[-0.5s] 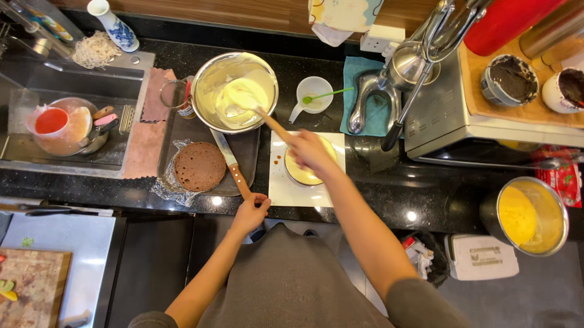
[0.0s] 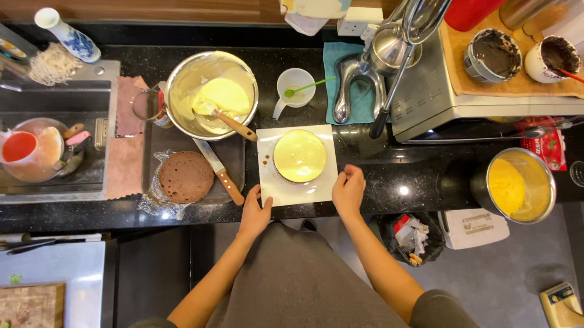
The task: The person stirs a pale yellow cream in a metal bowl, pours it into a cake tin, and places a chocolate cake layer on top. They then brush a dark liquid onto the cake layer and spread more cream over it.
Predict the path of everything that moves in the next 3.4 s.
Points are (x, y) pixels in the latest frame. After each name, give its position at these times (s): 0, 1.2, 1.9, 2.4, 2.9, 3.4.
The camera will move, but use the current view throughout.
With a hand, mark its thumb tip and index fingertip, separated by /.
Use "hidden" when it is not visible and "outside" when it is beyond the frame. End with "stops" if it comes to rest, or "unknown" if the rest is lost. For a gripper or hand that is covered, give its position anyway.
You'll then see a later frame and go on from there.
white square cake board: (297, 166) (299, 166) (297, 166) (295, 165) (303, 174) (310, 181)
round cake tin with yellow cream: (299, 156) (299, 156) (298, 156) (297, 155) (304, 164) (310, 174)
left hand: (271, 199)/(258, 187) (263, 194)/(258, 188) (265, 195)/(258, 190) (263, 193)/(258, 189) (262, 199)/(262, 195) (275, 218)/(267, 215)
right hand: (343, 174)/(346, 169) (322, 143)/(323, 143) (296, 71)/(294, 88) (347, 147)/(351, 145) (346, 178)/(344, 187) (354, 198)/(353, 206)

